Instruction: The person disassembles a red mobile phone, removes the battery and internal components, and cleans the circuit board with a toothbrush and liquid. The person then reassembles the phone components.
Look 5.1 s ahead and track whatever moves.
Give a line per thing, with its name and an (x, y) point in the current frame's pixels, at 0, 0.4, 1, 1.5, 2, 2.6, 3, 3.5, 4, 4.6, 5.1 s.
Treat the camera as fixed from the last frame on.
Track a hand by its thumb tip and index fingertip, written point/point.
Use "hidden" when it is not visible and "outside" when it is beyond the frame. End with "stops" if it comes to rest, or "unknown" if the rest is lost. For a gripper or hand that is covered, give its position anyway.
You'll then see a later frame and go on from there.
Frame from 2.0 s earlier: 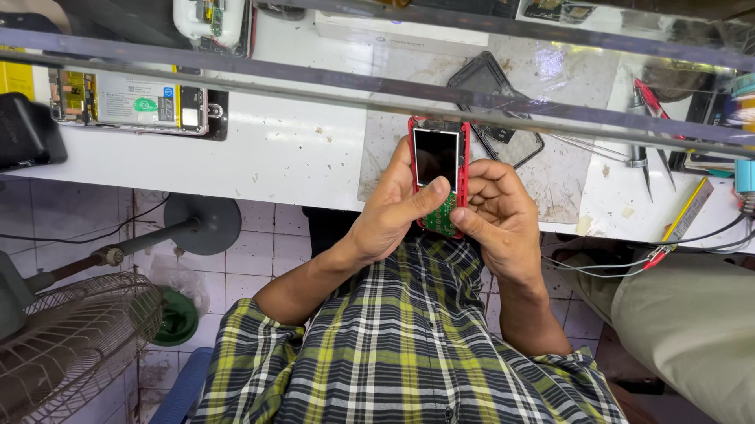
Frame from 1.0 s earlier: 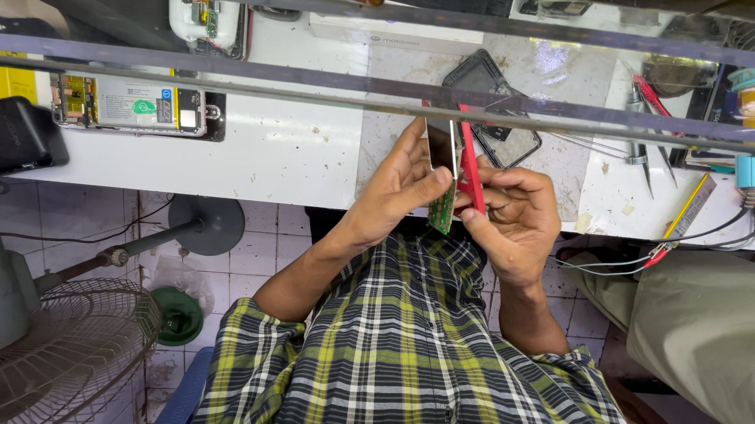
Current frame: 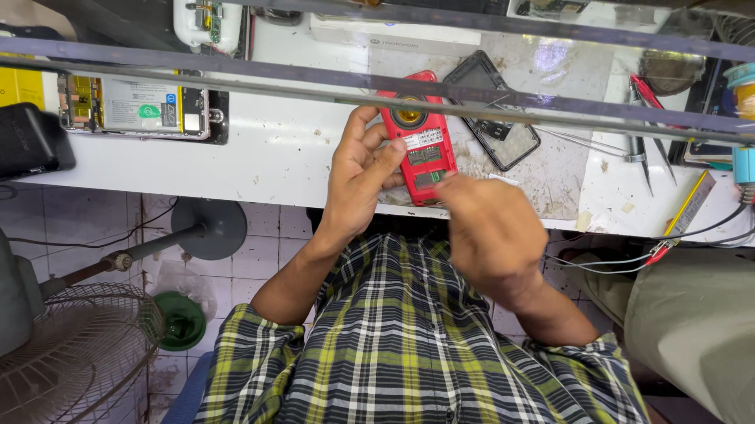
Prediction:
red phone housing: (419, 139) (441, 152) (534, 149) (527, 148) (470, 154) (439, 150) (435, 142) (434, 154) (423, 161) (394, 191) (394, 183)
green circuit board with screen and speaker: (425, 155) (439, 163) (527, 160) (519, 160) (466, 166) (436, 158) (433, 151) (431, 161) (421, 168) (410, 185) (411, 191)
left hand: (399, 143)/(392, 102) (435, 195)/(398, 135) (438, 240)/(421, 174) (439, 266)/(441, 218) (449, 219)/(446, 190) (420, 207)/(426, 183) (421, 199)/(427, 180) (404, 208)/(430, 184) (398, 215)/(410, 191) (396, 240)/(385, 186) (397, 240)/(386, 166)
right hand: (450, 195)/(441, 178) (469, 172)/(460, 151) (560, 169)/(548, 153) (552, 170)/(541, 150) (491, 177)/(488, 155) (462, 177)/(458, 138) (458, 169)/(455, 132) (442, 189)/(453, 136) (435, 189)/(445, 142) (408, 222)/(434, 163) (403, 225)/(423, 160)

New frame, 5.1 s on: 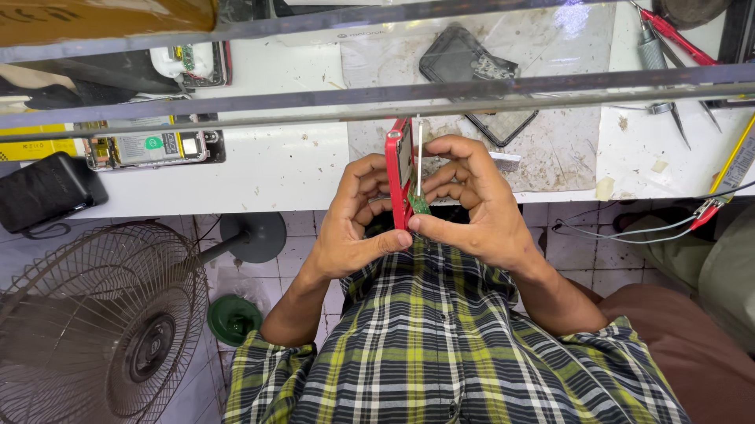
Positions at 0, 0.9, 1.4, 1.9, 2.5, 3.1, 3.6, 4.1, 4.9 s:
red phone housing: (399, 177) (372, 177) (360, 157) (416, 139) (418, 143) (429, 146) (430, 144) stops
green circuit board with screen and speaker: (419, 183) (396, 175) (390, 158) (410, 159) (413, 156) (422, 162) (426, 160) stops
gray precision screwdriver: (651, 60) (651, 60) (651, 60) (651, 60) (651, 60) (695, 15) (473, 160) (466, 158) (442, 150)
left hand: (408, 238)/(390, 158) (405, 194)/(399, 156) (398, 176)/(385, 138) (441, 190)/(414, 117) (443, 179)/(412, 111) (446, 184)/(421, 115) (443, 174)/(416, 112) (442, 171)/(416, 106) (443, 170)/(414, 102)
right hand: (415, 222)/(428, 146) (423, 174)/(436, 130) (420, 163)/(434, 124) (452, 222)/(437, 213) (606, 111)/(614, 93) (687, 42)/(713, 36) (510, 154)/(516, 159) (496, 157)/(507, 157) (464, 173)/(465, 153)

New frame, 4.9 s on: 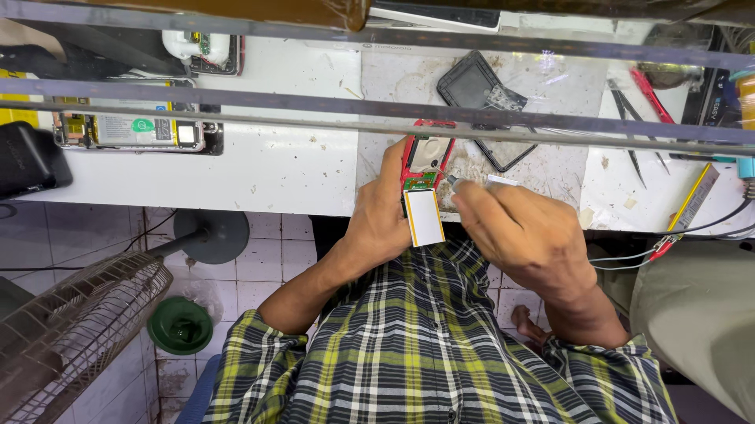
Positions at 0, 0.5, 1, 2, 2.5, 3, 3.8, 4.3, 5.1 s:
red phone housing: (426, 168) (426, 167) (426, 165) (427, 163) (438, 160) (473, 137) (437, 124) (423, 118) (512, 66)
green circuit board with screen and speaker: (419, 184) (421, 180) (421, 178) (422, 176) (433, 172) (466, 155) (436, 146) (419, 136) (428, 131)
gray precision screwdriver: (458, 185) (473, 178) (474, 178) (469, 182) (496, 183) (535, 173) (471, 166) (515, 110) (538, 129)
left hand: (435, 199)/(415, 132) (438, 197)/(417, 130) (438, 194)/(416, 126) (438, 192)/(416, 126) (449, 193)/(427, 121) (475, 174)/(468, 99) (457, 164)/(433, 96) (436, 152)/(414, 86) (464, 98)/(515, 43)
right hand: (461, 205)/(465, 187) (467, 188)/(474, 150) (464, 178)/(474, 139) (470, 190)/(475, 155) (481, 195)/(495, 161) (518, 173)/(530, 154) (453, 133)/(460, 127) (489, 90)/(498, 74) (512, 115)/(510, 110)

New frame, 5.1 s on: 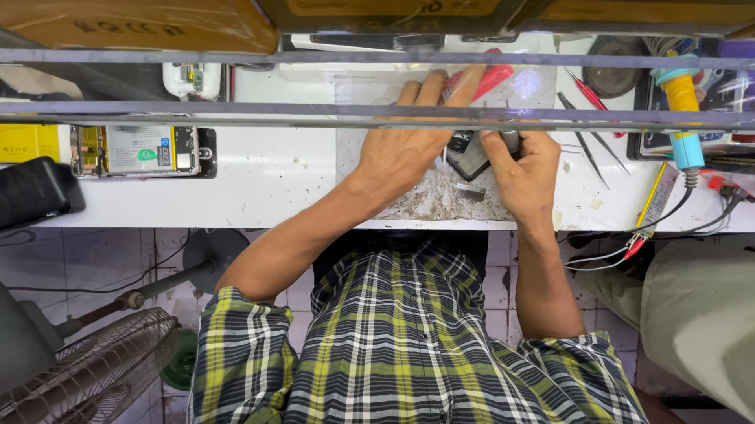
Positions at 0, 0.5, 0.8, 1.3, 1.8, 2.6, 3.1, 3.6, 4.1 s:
red phone housing: (478, 82) (417, 116) (418, 163) (420, 163) (416, 157) (402, 147) (411, 144) (425, 131) (438, 91)
green circuit board with screen and speaker: (404, 146) (407, 140) (410, 178) (411, 181) (408, 181) (397, 166) (405, 164) (418, 167) (430, 149)
gray precision screwdriver: (510, 138) (508, 141) (475, 172) (469, 170) (463, 166) (479, 149) (484, 150) (486, 137) (499, 133)
left hand: (439, 115)/(476, 61) (431, 160)/(409, 83) (429, 192)/(412, 128) (421, 195)/(416, 125) (419, 192)/(410, 124) (405, 178)/(399, 110) (415, 174)/(408, 115) (407, 167)/(417, 105) (400, 148)/(430, 77)
right hand: (486, 127)/(484, 123) (489, 146)/(512, 115) (466, 172)/(484, 156) (460, 170)/(476, 155) (456, 163)/(466, 150) (451, 151)/(484, 113) (456, 150)/(474, 128) (472, 135)/(484, 113) (476, 129)/(490, 109)

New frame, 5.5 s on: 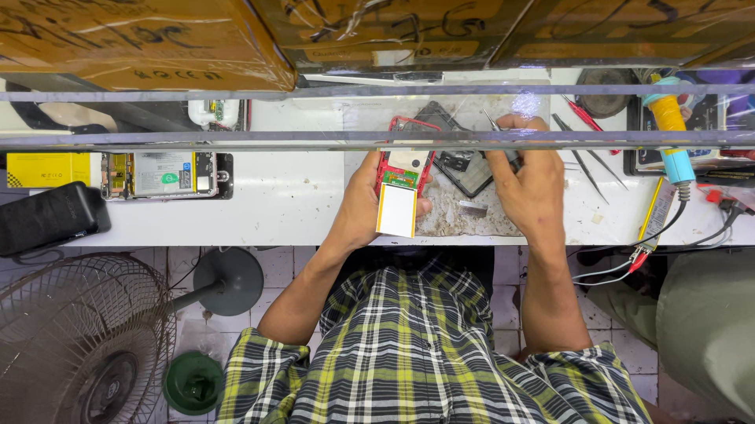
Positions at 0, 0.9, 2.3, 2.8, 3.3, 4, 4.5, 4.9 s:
red phone housing: (407, 163) (428, 199) (431, 208) (431, 233) (431, 287) (424, 236) (416, 230) (419, 238)
green circuit board with screen and speaker: (401, 180) (421, 212) (427, 222) (432, 236) (434, 291) (434, 249) (433, 246) (439, 246)
gray precision screwdriver: (507, 144) (527, 191) stops
left hand: (431, 204)/(416, 154) (450, 234)/(430, 180) (436, 255)/(434, 186) (409, 213)/(428, 202) (407, 266)/(420, 263) (408, 256)/(410, 242) (411, 258)/(414, 233) (417, 263)/(418, 246)
right hand: (491, 143)/(503, 128) (460, 184)/(450, 166) (467, 178)/(458, 174) (472, 202)/(454, 195) (470, 248)/(453, 236) (418, 260)/(442, 221) (420, 260)/(440, 220) (433, 264)/(450, 223)

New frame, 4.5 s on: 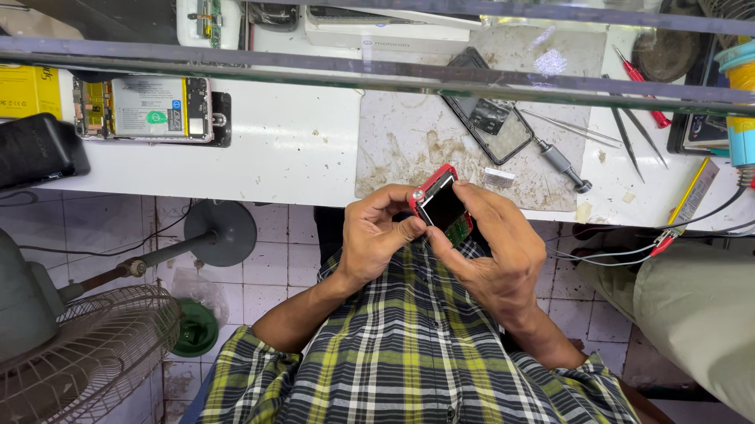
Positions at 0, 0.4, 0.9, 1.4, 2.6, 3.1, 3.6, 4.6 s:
red phone housing: (432, 196) (435, 205) (428, 207) (346, 158) (284, 129) stops
green circuit board with screen and speaker: (447, 214) (455, 215) (457, 212) (473, 193) (437, 176) (425, 161) (424, 167) (405, 166)
left hand: (422, 225)/(426, 198) (428, 231)/(431, 213) (426, 223)/(429, 205) (313, 133)/(331, 114) (428, 157)/(429, 144) (428, 142)/(414, 112) (426, 234)/(424, 200) (406, 220)/(407, 197)
right hand: (433, 228)/(460, 187) (446, 233)/(470, 190) (458, 233)/(471, 185) (500, 183)/(466, 150) (472, 172)/(440, 145) (465, 217)/(469, 197) (433, 225)/(441, 217) unknown

